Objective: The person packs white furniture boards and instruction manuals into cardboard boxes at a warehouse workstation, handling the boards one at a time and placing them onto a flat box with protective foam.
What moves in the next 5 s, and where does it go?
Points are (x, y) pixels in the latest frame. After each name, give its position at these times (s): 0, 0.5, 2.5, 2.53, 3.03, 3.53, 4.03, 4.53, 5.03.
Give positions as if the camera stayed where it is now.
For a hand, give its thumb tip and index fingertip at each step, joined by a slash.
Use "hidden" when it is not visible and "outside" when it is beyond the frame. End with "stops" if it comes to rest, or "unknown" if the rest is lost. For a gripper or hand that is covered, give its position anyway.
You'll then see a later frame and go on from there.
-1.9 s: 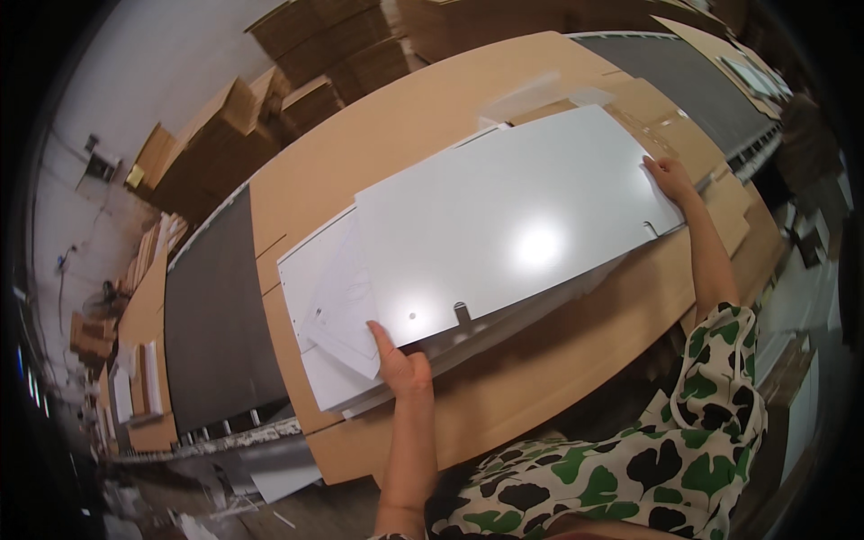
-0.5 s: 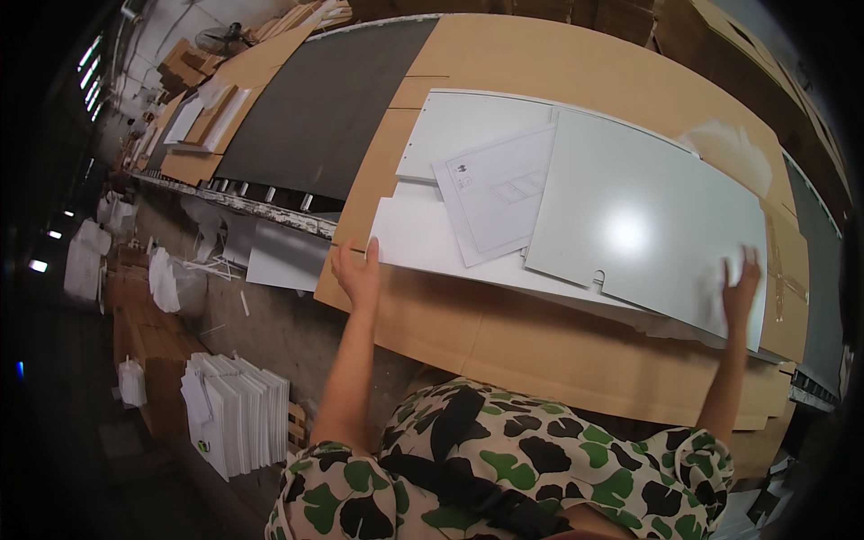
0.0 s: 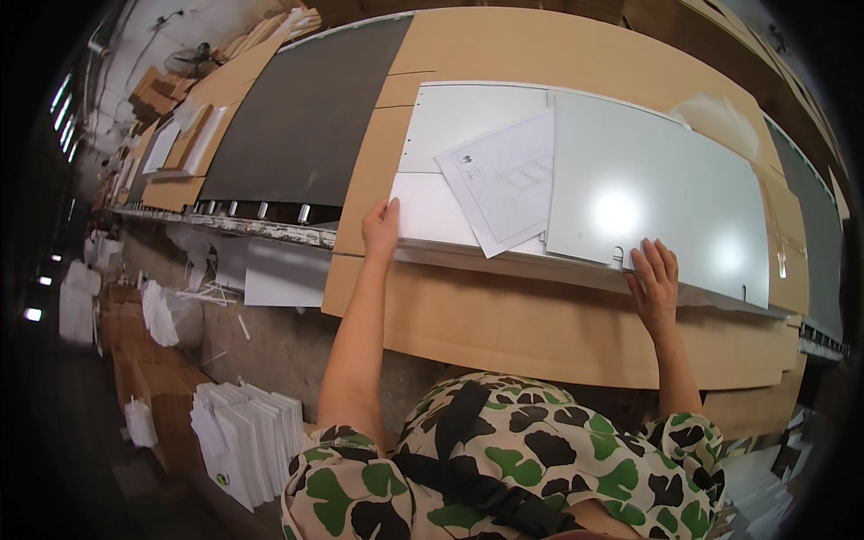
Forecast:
left hand: (397, 200)/(397, 200) (395, 169)/(397, 178) (436, 278)/(429, 270) (433, 305)/(428, 300) (343, 450)/(345, 447) (342, 439)/(348, 439) (279, 429)/(288, 431) (206, 394)/(212, 396) (202, 370)/(207, 376)
right hand: (636, 274)/(639, 251) (633, 275)/(646, 250) (675, 295)/(682, 276) (667, 301)/(673, 282) (344, 418)/(336, 408) (389, 347)/(390, 344) (260, 318)/(265, 314) (232, 309)/(238, 306) (203, 297)/(208, 296)

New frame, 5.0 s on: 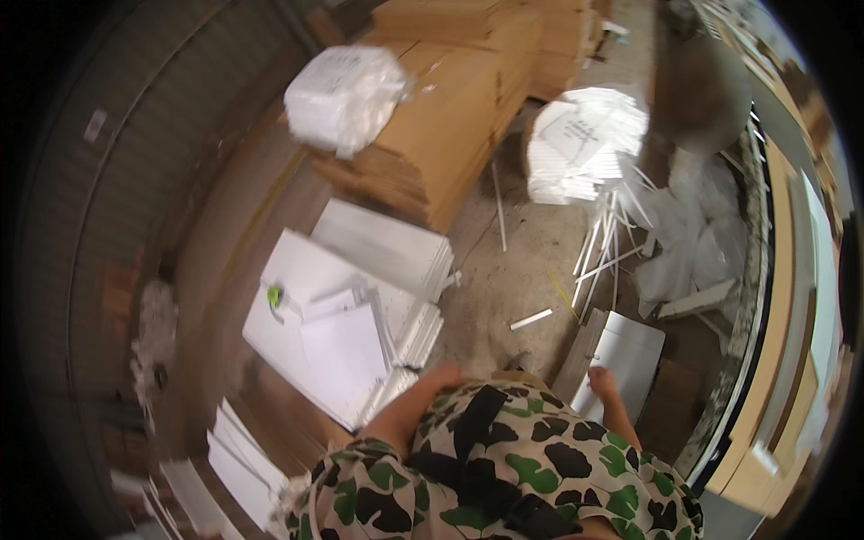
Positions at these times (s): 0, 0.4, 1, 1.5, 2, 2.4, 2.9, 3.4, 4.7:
white grooved board with drilled holes: (385, 246) (385, 246) (385, 246) (385, 246) (385, 246) (386, 241) (383, 236) (382, 228) (338, 300)
paper instruction manual: (344, 354) (344, 354) (344, 354) (344, 354) (344, 354) (344, 354) (344, 354) (344, 354) (260, 376)
left hand: (467, 378)/(458, 372) (446, 353)/(440, 356) (374, 310)/(376, 313) (400, 321)/(402, 324) (435, 271)/(427, 283) (443, 265)/(427, 280) (433, 262)/(421, 280) (411, 262)/(428, 276) (264, 397)/(270, 397)
right hand: (591, 369)/(588, 374) (617, 365)/(618, 363) (567, 297)/(572, 300) (501, 253)/(500, 246) (452, 236)/(449, 225) (460, 242)/(438, 226) (437, 231)/(445, 226) (440, 201)/(455, 203) (401, 255)/(420, 261)

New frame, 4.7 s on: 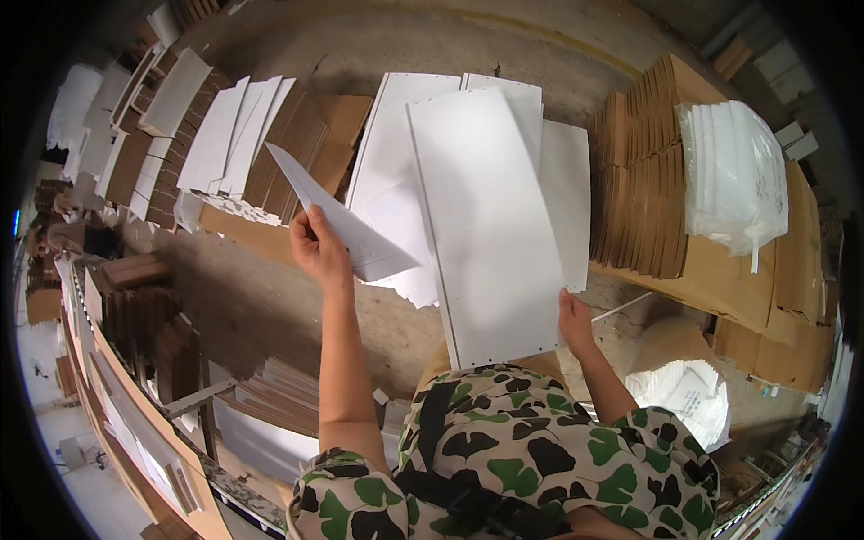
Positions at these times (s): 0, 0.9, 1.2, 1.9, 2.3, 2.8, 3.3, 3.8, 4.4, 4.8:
white grooved board with drilled holes: (486, 223) (442, 186) (442, 186) (442, 186) (442, 186) hidden hidden hidden hidden hidden
paper instruction manual: (344, 223) (462, 257) (484, 262) (484, 262) (484, 262) hidden hidden hidden hidden hidden
white foam strip: (755, 259) (755, 259) (747, 253) (628, 333) (601, 324) (655, 348) (650, 366) (648, 380) (647, 382) (658, 388)
left hand: (314, 210)/(319, 213) (412, 276)/(398, 276) (413, 270)/(392, 264) (613, 349)/(609, 339) (597, 346)/(590, 337) (649, 370)/(642, 356) (643, 390)/(636, 376) (642, 402)/(634, 390) (638, 403)/(635, 395) (645, 406)/(644, 401)
right hand: (563, 292)/(559, 308) (685, 264)/(686, 257) (739, 255)/(747, 254) (610, 387)/(605, 382) (639, 443)/(636, 443) (638, 442)/(638, 439) (654, 445)/(650, 444) (659, 433)/(657, 429) (632, 436)/(620, 435) (654, 427)/(652, 428)

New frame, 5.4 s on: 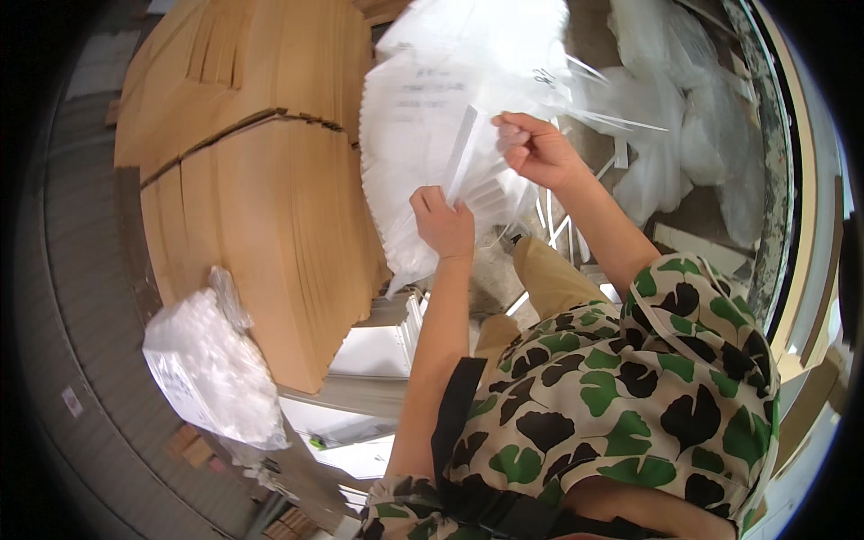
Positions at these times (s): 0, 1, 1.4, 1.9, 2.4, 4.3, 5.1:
white foam strip: (462, 155) (314, 325) (320, 273) (383, 225) (312, 223) (443, 489) (403, 470)
large plastic bag of foam sheets: (459, 135) (416, 173) (428, 171) (431, 153) (434, 142) (483, 103) (483, 103)
long white foam sheet: hidden hidden hidden hidden hidden outside (375, 447)
left hand: (459, 200)/(440, 189) (386, 337)/(380, 338) (387, 282)/(383, 282) (455, 256)/(446, 253) (379, 231)/(369, 236) (447, 462)/(449, 454) (416, 446)/(415, 443)
right hand: (507, 117)/(502, 123) (384, 36)/(385, 44) (399, 103)/(413, 110) (407, 111)/(409, 123) (395, 115)/(391, 108) outside (420, 428)/(414, 434)

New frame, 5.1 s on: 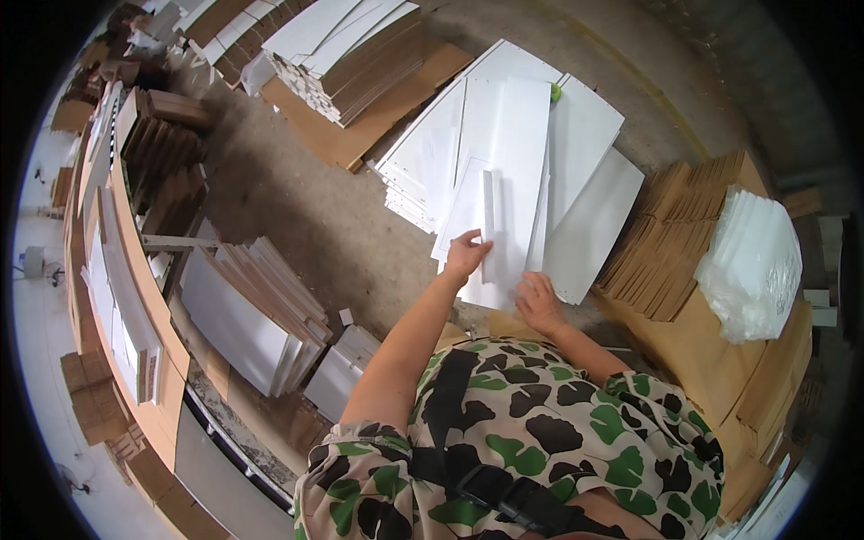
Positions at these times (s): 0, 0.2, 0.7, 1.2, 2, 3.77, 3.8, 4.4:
white foam strip: (487, 225) (479, 197) (463, 220) (463, 220) hidden hidden hidden hidden
white board with two notches: (337, 379) (337, 379) (337, 379) (337, 379) (337, 379) (349, 407) (346, 406) (338, 409)
plain glossy white board: (232, 317) (232, 317) (232, 317) (232, 317) (232, 317) (232, 317) (232, 317) (273, 335)
left hand: (484, 244)/(477, 232) (468, 230)/(457, 219) (421, 312)/(420, 314) (519, 438)/(519, 440) (380, 390)/(385, 387) (398, 398)/(406, 389) (394, 402)/(400, 392) (381, 436)/(387, 428)
right hand: (522, 298)/(522, 284) (547, 275)/(547, 263) (552, 228)/(551, 219) (437, 253)/(427, 242) (360, 354)/(346, 349) (371, 351)/(375, 344) (372, 352)/(376, 345) (289, 326)/(288, 317)

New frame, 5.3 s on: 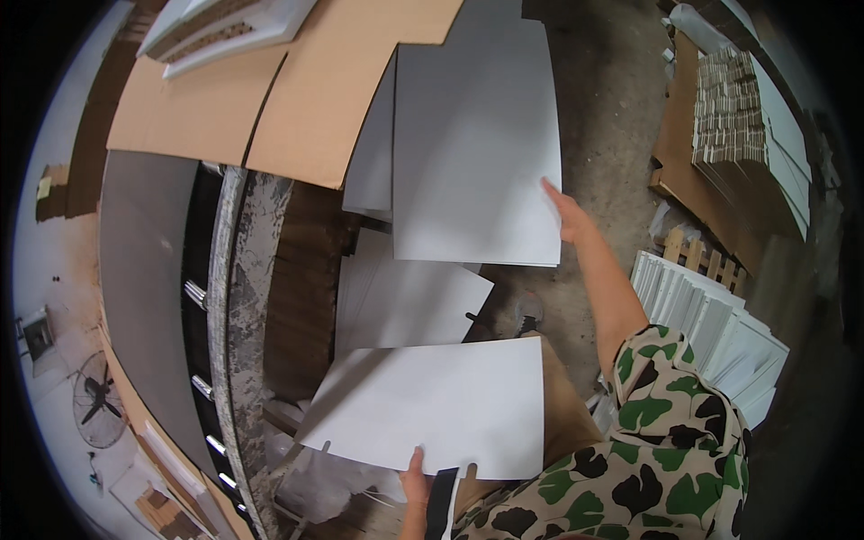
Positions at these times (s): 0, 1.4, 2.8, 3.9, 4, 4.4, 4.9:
white board with two notches: (432, 405) (757, 65) hidden hidden hidden hidden hidden
left hand: (423, 452)/(419, 445) (732, 79)/(724, 89) unknown

